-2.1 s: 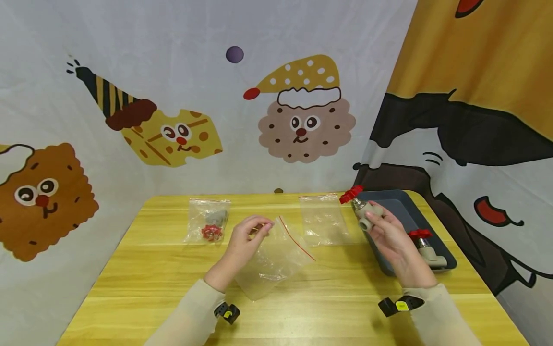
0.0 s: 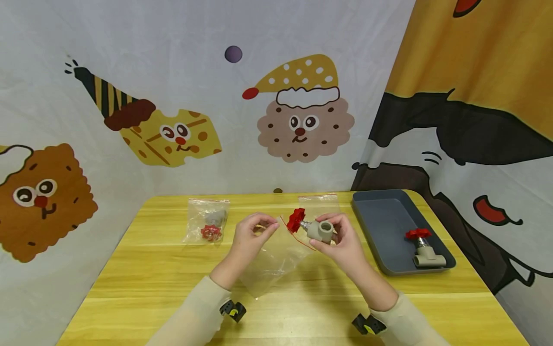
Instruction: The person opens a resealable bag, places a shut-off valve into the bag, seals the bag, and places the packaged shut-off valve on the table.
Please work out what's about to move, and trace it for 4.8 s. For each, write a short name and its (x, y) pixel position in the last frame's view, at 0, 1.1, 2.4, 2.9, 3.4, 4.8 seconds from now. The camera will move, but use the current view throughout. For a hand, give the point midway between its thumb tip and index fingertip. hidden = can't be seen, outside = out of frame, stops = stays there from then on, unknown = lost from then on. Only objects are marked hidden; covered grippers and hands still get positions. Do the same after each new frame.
shut-off valve with red handwheel: (312, 227) (303, 239) (296, 243) (295, 244) (290, 244) (282, 251)
clear resealable bag with red strip: (272, 257) (267, 258) (263, 260) (262, 260) (261, 254) (264, 248)
right hand: (320, 235) (309, 235) (302, 241) (302, 240) (297, 240) (291, 243)

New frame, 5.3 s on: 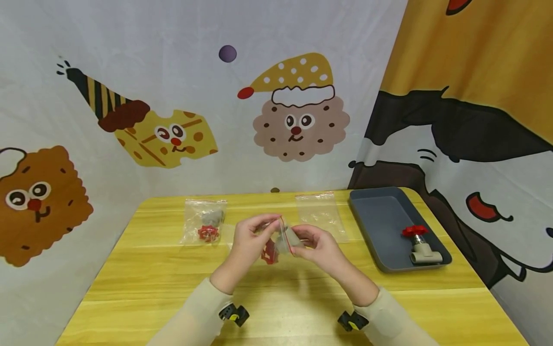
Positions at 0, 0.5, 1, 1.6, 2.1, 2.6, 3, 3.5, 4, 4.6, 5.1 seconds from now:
shut-off valve with red handwheel: (280, 245) (280, 244) (281, 241) (282, 239) (275, 251) (284, 254) (291, 251) (289, 253) (273, 254) stops
clear resealable bag with red strip: (263, 247) (263, 247) (264, 247) (266, 248) (272, 251) (278, 252) (283, 250) (282, 251) (272, 251) stops
left hand: (282, 220) (280, 222) (276, 218) (268, 215) (265, 216) (267, 218) (264, 222) (266, 223) (272, 223) (276, 225) (277, 225)
right hand: (291, 240) (289, 240) (292, 236) (295, 239) (303, 235) (308, 232) (307, 232) (309, 231) (294, 231) (280, 229) (278, 227)

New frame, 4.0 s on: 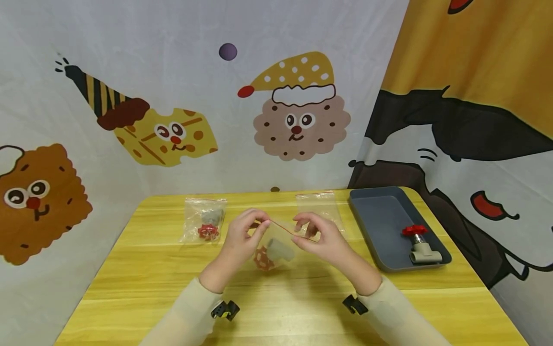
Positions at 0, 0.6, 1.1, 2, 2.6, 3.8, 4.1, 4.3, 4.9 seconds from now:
left hand: (273, 223) (277, 225) (278, 225) (276, 226) (271, 227) (263, 224) (263, 223) (262, 223) (258, 224)
right hand: (294, 230) (281, 229) (279, 227) (279, 230) (284, 235) (295, 237) (298, 237) (299, 238) (304, 239)

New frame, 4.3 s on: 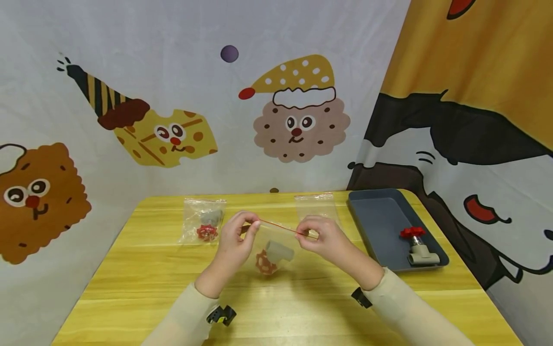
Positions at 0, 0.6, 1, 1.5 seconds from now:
right hand: (298, 238) (303, 240) (306, 241) (311, 242)

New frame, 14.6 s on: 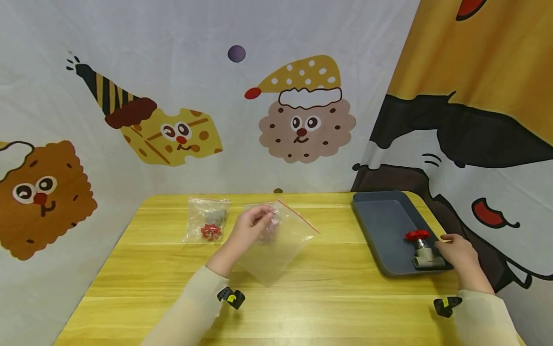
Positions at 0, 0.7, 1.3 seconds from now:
right hand: (445, 241) (342, 222) (308, 228)

